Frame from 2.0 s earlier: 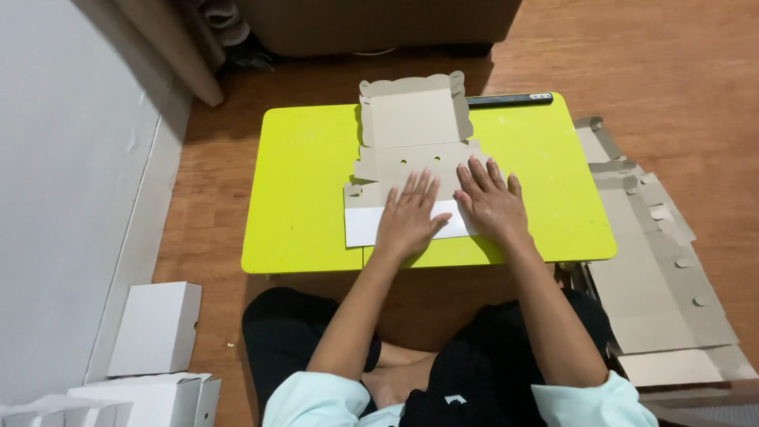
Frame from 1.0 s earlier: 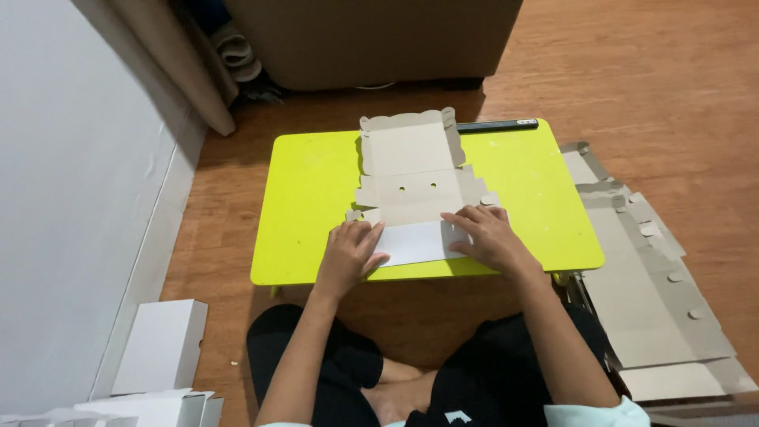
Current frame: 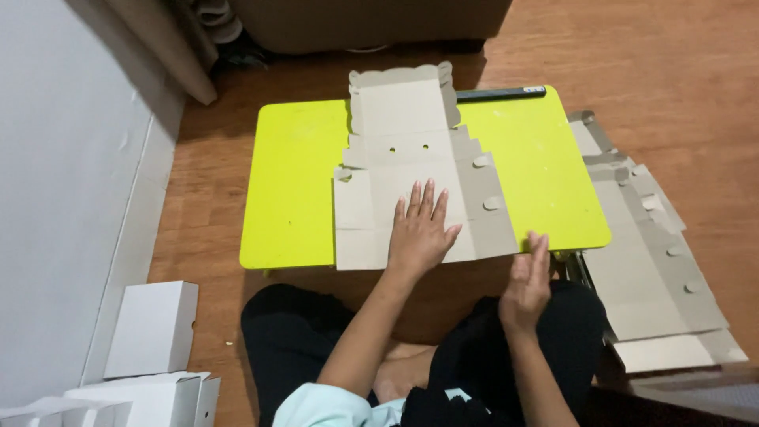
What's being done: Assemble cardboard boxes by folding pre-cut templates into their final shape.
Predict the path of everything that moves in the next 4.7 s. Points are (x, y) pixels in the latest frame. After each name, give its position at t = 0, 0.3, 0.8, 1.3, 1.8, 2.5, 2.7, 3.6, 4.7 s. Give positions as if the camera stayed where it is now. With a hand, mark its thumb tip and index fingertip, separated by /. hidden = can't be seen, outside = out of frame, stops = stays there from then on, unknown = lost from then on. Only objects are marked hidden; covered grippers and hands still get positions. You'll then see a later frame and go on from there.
left hand: (461, 227)/(444, 196) (458, 224)/(445, 190) (332, 241)/(326, 213) (378, 270)/(347, 241) (434, 280)/(423, 246) (445, 292)/(438, 248) (445, 293)/(438, 250) (340, 228)/(318, 209) (380, 169)/(377, 172)
right hand: (520, 262)/(544, 237) (465, 257)/(488, 224) (438, 264)/(443, 237) (436, 260)/(441, 233) (435, 261)/(441, 234) (502, 201)/(523, 181) (474, 193)/(490, 166) (396, 225)/(423, 186) (401, 228)/(427, 188)

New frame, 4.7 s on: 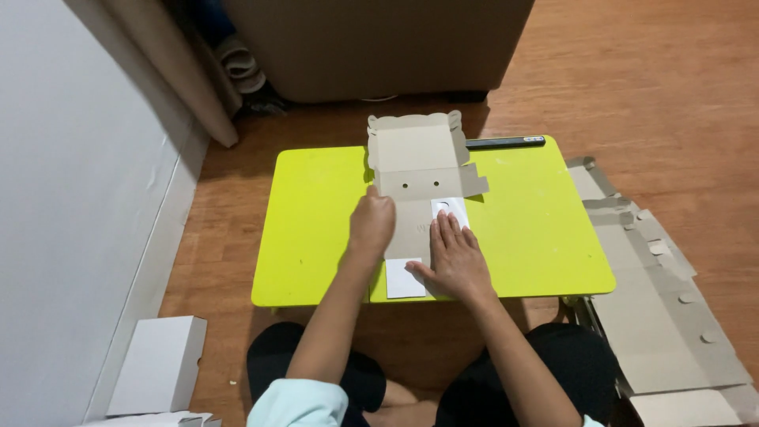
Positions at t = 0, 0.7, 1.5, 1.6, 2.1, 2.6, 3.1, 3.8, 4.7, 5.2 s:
left hand: (386, 205)/(384, 208) (407, 245)/(408, 224) (408, 235)/(409, 216) (407, 232)/(406, 214) (423, 223)/(409, 204) (440, 229)/(419, 201) (440, 234)/(420, 202) (417, 211)/(413, 199) (418, 211)/(411, 188) (424, 208)/(413, 188)
right hand: (405, 263)/(431, 225) (407, 264)/(434, 225) (403, 271)/(430, 233) (402, 272)/(429, 233) (406, 265)/(423, 232) (463, 229)/(474, 205) (462, 196)/(471, 175) (424, 211)/(440, 194) (421, 201)/(438, 186) (424, 200)/(438, 186)

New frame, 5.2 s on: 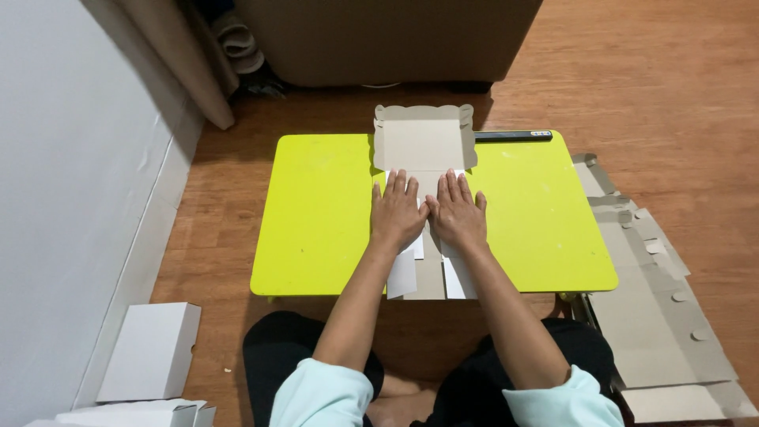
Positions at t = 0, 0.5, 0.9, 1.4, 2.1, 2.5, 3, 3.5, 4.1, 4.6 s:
left hand: (427, 202)/(417, 181) (414, 184)/(408, 159) (417, 265)/(387, 234) (437, 244)/(411, 212) (424, 218)/(418, 191) (374, 225)/(359, 198) (405, 221)/(398, 199) (415, 220)/(402, 194) stops
right hand: (428, 193)/(442, 179) (428, 194)/(436, 179) (426, 195)/(434, 180) (425, 196)/(434, 180) (422, 198)/(432, 182) (421, 199)/(429, 182) (419, 200)/(433, 182) (468, 182)/(469, 167) (428, 228)/(450, 199) (425, 216)/(446, 195)

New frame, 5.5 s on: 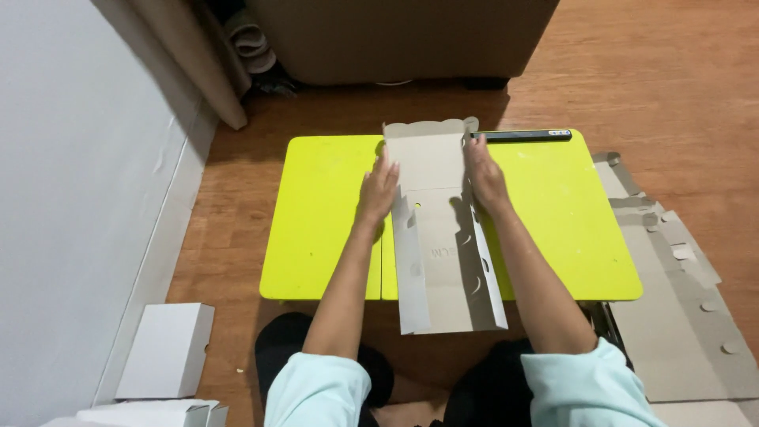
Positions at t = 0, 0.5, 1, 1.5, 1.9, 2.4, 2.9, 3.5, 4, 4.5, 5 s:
grey and white cardboard box template: (434, 221) (438, 238) (433, 265) (437, 265) (437, 271) (445, 290) (439, 300) (435, 298) (434, 305) (437, 294) (434, 282)
left hand: (397, 164)/(384, 151) (415, 183)/(406, 173) (399, 189)/(400, 181) (406, 190)/(405, 178) (396, 175)/(393, 157) (407, 188)/(404, 178) (407, 191)/(402, 188) (409, 188)/(398, 188) (409, 185)/(404, 184) (399, 192)/(408, 185) (398, 180)/(395, 172)
right hand: (477, 142)/(479, 132) (425, 193)/(449, 169) (458, 190)/(455, 182) (466, 183)/(470, 167) (477, 167)/(478, 149) (480, 181)/(475, 165) (462, 189)/(461, 176) (460, 184)/(464, 175) (461, 190)/(462, 181) (468, 195)/(462, 178) (482, 173)/(479, 165)

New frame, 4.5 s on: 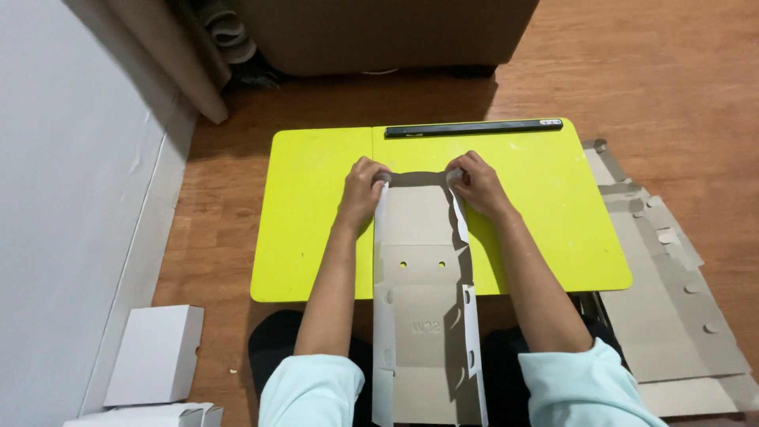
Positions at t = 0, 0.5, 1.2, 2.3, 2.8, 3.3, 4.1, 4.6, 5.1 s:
grey and white cardboard box template: (423, 285) (420, 273) (428, 274) (423, 275) (420, 272) (420, 269) (425, 272) (423, 270) (423, 261)
left hand: (383, 183)/(391, 176) (381, 171)/(378, 162) (374, 176)/(377, 158) (373, 190)/(372, 191) (367, 195)/(371, 195) (365, 193)/(373, 187) (368, 199)/(382, 195) (365, 199)/(383, 189) (358, 192)/(377, 182)
right hand: (452, 185)/(446, 167) (466, 162)/(463, 154) (471, 168)/(469, 153) (453, 179)/(452, 181) (455, 176)/(455, 180) (472, 178)/(463, 178) (376, 213)/(379, 182) (415, 194)/(403, 181) (452, 188)/(444, 168)

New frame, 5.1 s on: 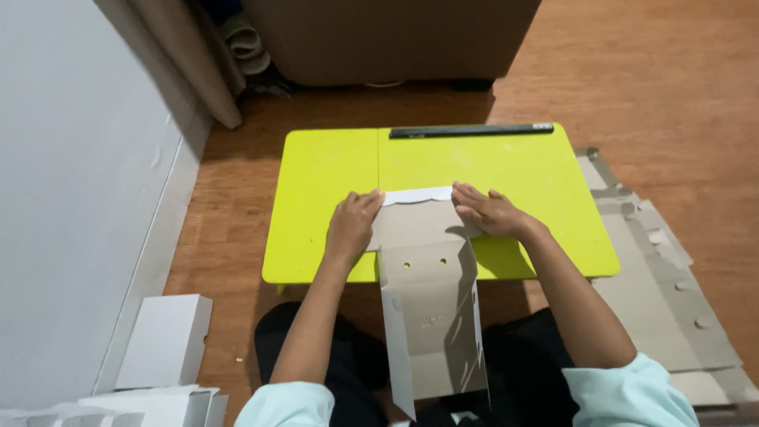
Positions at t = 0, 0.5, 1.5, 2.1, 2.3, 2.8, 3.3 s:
left hand: (365, 213)/(383, 203) (370, 213)/(370, 197) (371, 189)/(369, 192) (369, 189)/(368, 193) (370, 189)/(366, 191) (365, 195)/(362, 188) (367, 198)/(362, 190)
right hand: (455, 209)/(448, 190) (461, 211)/(465, 187) (447, 201)/(440, 194) (462, 188)/(461, 168) (454, 187)/(442, 187) (429, 197)/(425, 195) (425, 203)/(425, 191)

